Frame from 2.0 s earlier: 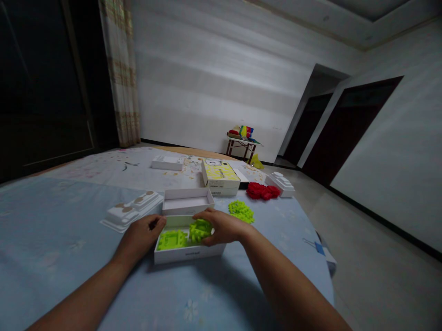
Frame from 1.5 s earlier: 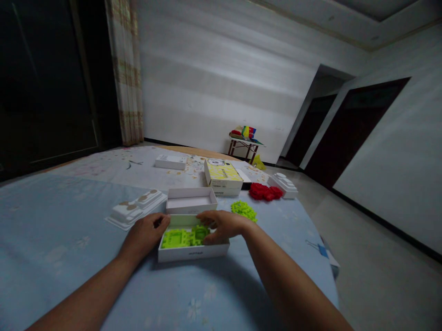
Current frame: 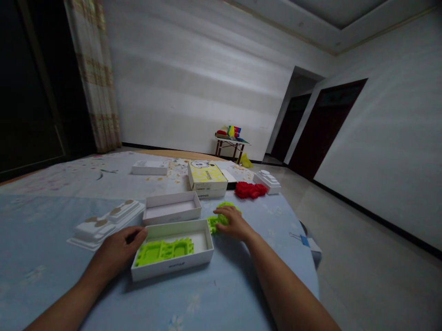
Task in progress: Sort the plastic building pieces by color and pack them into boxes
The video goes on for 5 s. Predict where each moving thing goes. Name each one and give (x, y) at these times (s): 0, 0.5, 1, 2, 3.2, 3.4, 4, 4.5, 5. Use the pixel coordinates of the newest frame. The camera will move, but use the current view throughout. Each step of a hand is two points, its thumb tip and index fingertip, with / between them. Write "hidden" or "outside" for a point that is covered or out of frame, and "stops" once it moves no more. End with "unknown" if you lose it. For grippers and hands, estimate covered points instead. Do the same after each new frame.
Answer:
lime green plastic building piece: (217, 223) (213, 223) (212, 220) (163, 239) (176, 244) stops
lime green plastic building piece: hidden hidden hidden hidden hidden hidden (231, 216) (230, 217) (157, 243)
left hand: (148, 232)/(148, 233) (144, 234)/(144, 236) (144, 233)/(145, 236) (144, 232)/(145, 238) (138, 230)/(145, 239) stops
right hand: (218, 226)/(215, 212) (213, 235)/(205, 217) (209, 234)/(204, 215) (157, 260)/(153, 228) (183, 242)/(177, 227) (183, 246)/(175, 237) (228, 214)/(230, 205) (226, 225)/(229, 209) (151, 267)/(152, 232)

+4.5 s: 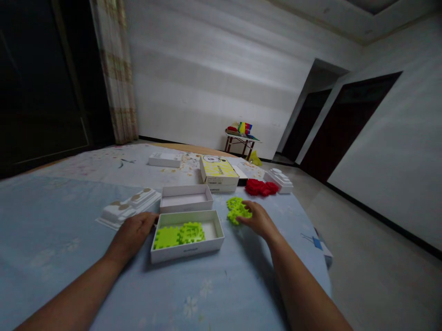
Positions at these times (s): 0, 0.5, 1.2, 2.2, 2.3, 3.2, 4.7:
lime green plastic building piece: (240, 212) (172, 230) (167, 236) stops
lime green plastic building piece: hidden (234, 219) hidden (232, 219) (231, 219) (238, 216) (216, 212)
right hand: (236, 219)/(240, 204) (169, 250)/(170, 219) (196, 218)/(194, 204) (231, 229)/(229, 210) (231, 231)/(227, 211) (236, 219)/(239, 203) (220, 223)/(215, 195)

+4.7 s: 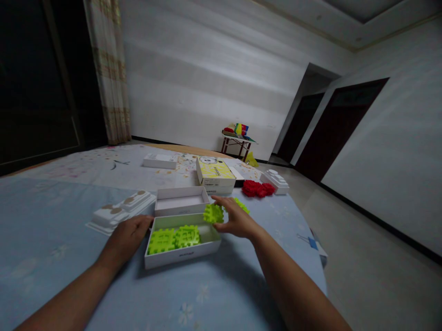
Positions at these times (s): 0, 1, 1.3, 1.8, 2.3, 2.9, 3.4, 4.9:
lime green plastic building piece: (213, 214) (200, 221) (205, 217) (206, 221) (205, 225) stops
left hand: (153, 218)/(159, 225) (167, 220)/(167, 215) (196, 240)/(192, 227) (183, 241)/(186, 228) stops
right hand: (217, 226)/(213, 197) (202, 236)/(194, 203) (206, 231)/(201, 199) (209, 234)/(200, 206) (209, 237)/(199, 210) (205, 236)/(207, 219) (204, 240)/(207, 218) (207, 240)/(205, 220)

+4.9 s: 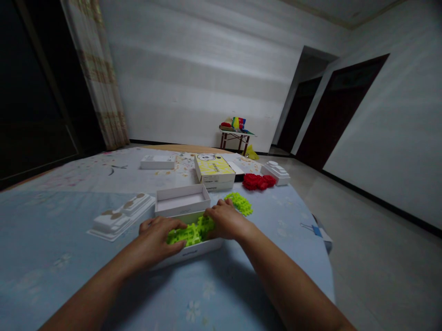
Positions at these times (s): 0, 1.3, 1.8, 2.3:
left hand: (183, 242)/(186, 229) (157, 211)/(155, 214) (162, 214)/(161, 217) (160, 216)/(160, 219)
right hand: (209, 237)/(205, 217) (211, 232)/(207, 215) (213, 225)/(210, 220) (213, 226)/(210, 220)

